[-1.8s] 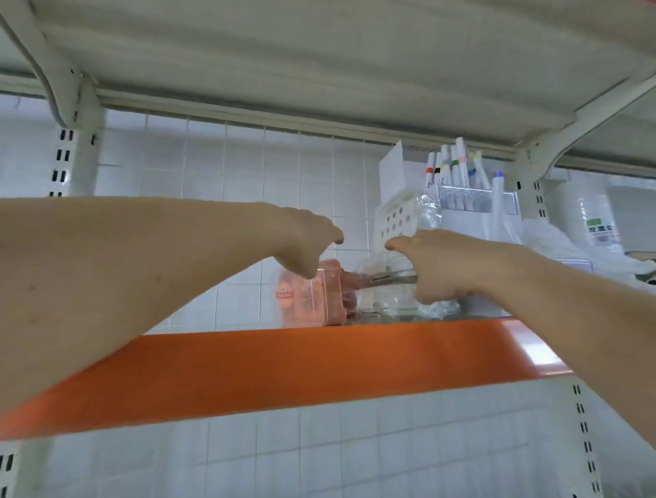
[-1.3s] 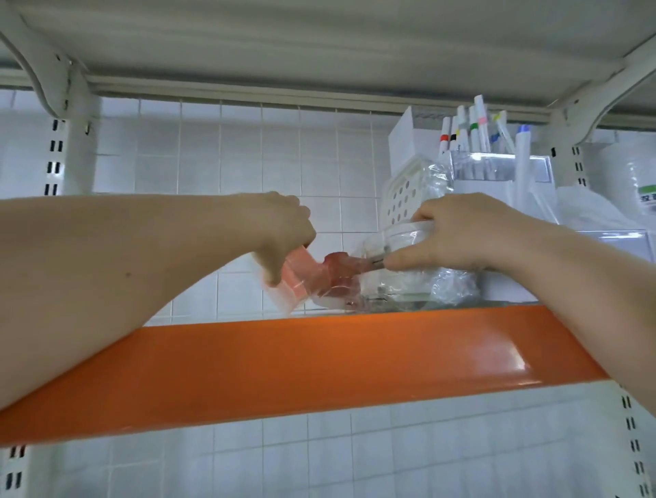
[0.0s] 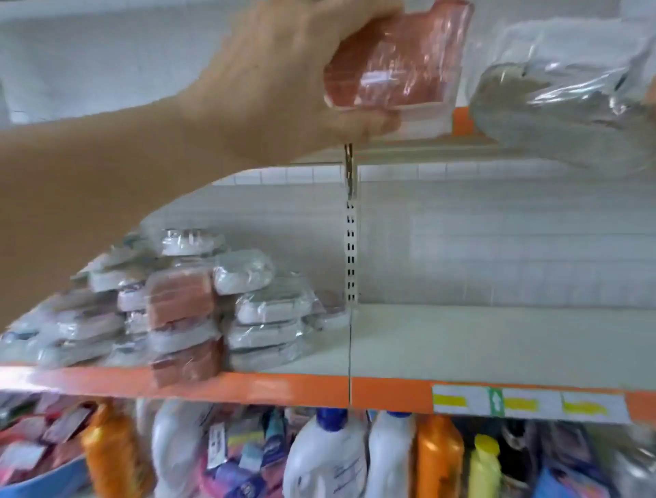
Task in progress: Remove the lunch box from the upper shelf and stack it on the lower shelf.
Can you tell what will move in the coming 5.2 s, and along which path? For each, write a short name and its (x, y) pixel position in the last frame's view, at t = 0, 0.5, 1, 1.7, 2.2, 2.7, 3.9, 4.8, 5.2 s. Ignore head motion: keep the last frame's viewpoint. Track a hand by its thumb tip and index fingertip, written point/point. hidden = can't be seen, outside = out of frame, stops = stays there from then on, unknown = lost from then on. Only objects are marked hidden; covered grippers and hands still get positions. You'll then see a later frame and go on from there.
wrapped white lunch box with clear lid: hidden hidden (299, 233) (209, 229) (194, 226) (205, 229) stops

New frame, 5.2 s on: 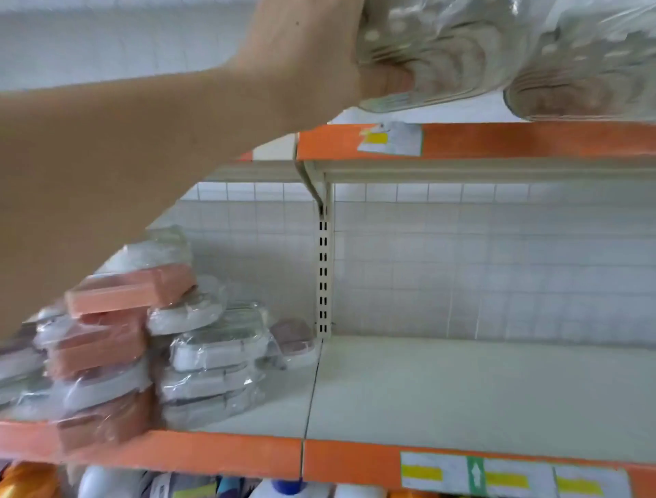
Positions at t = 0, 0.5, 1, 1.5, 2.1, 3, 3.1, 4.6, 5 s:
wrapped white lunch box with clear lid: hidden hidden (244, 259) (283, 252) (297, 310) stops
wrapped white lunch box with clear lid: hidden hidden (297, 320) (300, 337) stops

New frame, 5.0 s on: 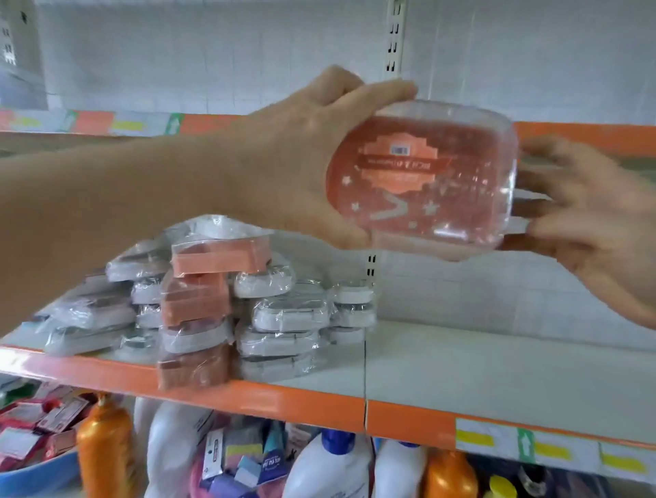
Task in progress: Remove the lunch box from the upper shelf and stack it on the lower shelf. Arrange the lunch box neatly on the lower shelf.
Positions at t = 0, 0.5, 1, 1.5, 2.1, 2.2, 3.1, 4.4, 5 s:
pink lunch box with clear lid: hidden (343, 254) (323, 270) (317, 265) stops

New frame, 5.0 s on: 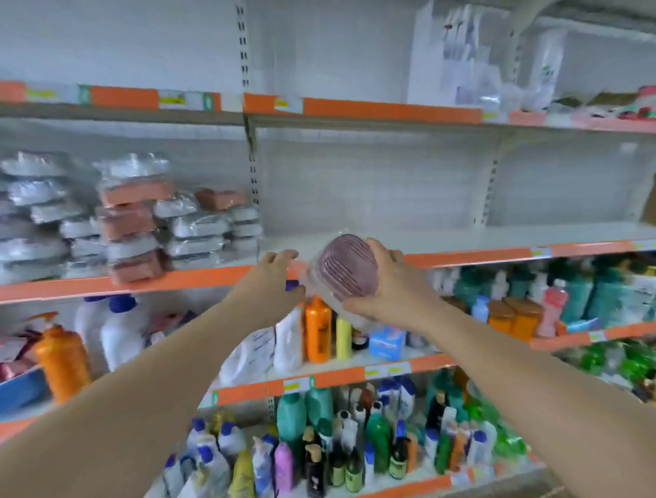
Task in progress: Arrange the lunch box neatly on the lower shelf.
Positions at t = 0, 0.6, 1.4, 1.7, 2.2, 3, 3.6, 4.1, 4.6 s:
wrapped white lunch box with clear lid: (135, 166) (135, 166) (139, 162) (135, 153) (255, 193) (288, 236) (274, 233) stops
wrapped lunch box with purple lid: (345, 272) (175, 202) (201, 177) (202, 176) (298, 204) (325, 232) (317, 231) (343, 229) (460, 223)
left hand: (305, 283)/(298, 246) (131, 211)/(129, 182) (157, 170)/(137, 142) (140, 162)/(126, 132) (251, 204)/(252, 175) (304, 246)/(298, 228) (288, 241)/(284, 224) (312, 233)/(306, 219) (433, 224)/(428, 210)
right hand: (336, 301)/(359, 235) (165, 223)/(190, 179) (190, 187)/(216, 164) (191, 184)/(216, 164) (288, 214)/(310, 200) (320, 239)/(324, 226) (316, 240)/(318, 229) (341, 236)/(347, 225) (457, 229)/(464, 217)

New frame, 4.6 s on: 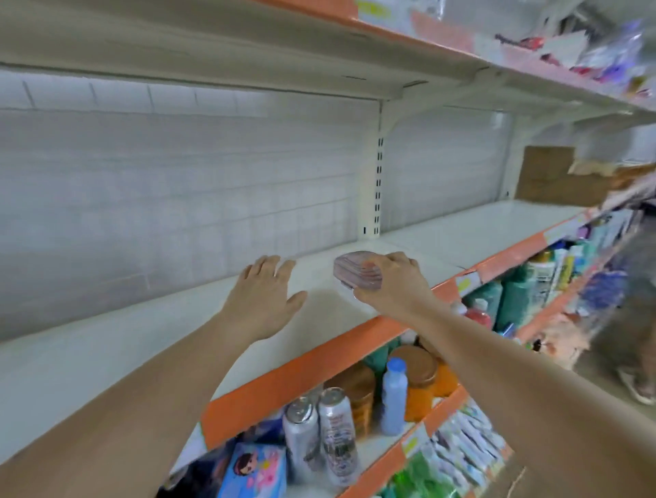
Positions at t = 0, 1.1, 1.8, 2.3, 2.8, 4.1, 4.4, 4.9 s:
wrapped lunch box with purple lid: (359, 275) (405, 232) stops
left hand: (306, 285)/(294, 250) (410, 238)/(393, 228) (414, 249)/(386, 231) outside/(12, 440) unknown
right hand: (357, 287)/(364, 255) (415, 236)/(410, 221) (408, 234)/(398, 218) (214, 390)/(167, 309) outside unknown

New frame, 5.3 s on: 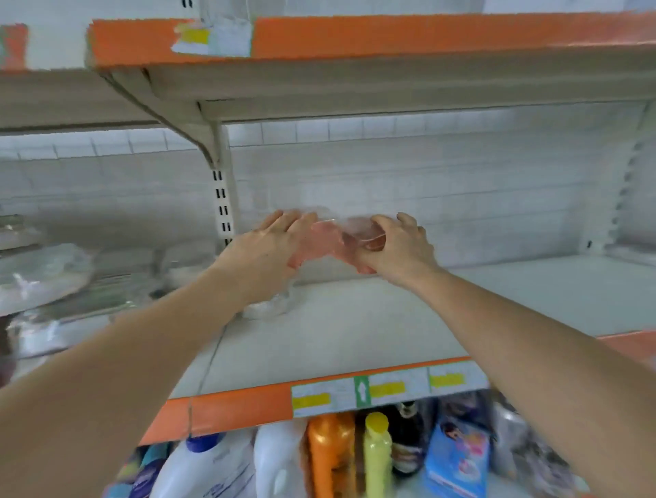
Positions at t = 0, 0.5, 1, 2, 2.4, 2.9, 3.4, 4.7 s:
pink lunch box with clear lid: (313, 236) (644, 292) (635, 259) (641, 246) outside (654, 250) outside hidden
pink lunch box with clear lid: (361, 241) (655, 292) (617, 262) (603, 253) (622, 256) (625, 256) (632, 257) hidden
left hand: (294, 260)/(316, 205) (577, 308)/(603, 266) (598, 281)/(602, 250) (605, 266)/(590, 244) (621, 272)/(610, 249) (614, 270)/(599, 247) (617, 271)/(606, 248) (238, 355)/(195, 307)
right hand: (340, 244)/(368, 218) (648, 277)/outside (621, 266)/(626, 243) (608, 259)/(602, 235) (626, 261)/(618, 234) (630, 263)/(624, 235) (639, 264)/(628, 237) (290, 317)/(287, 286)

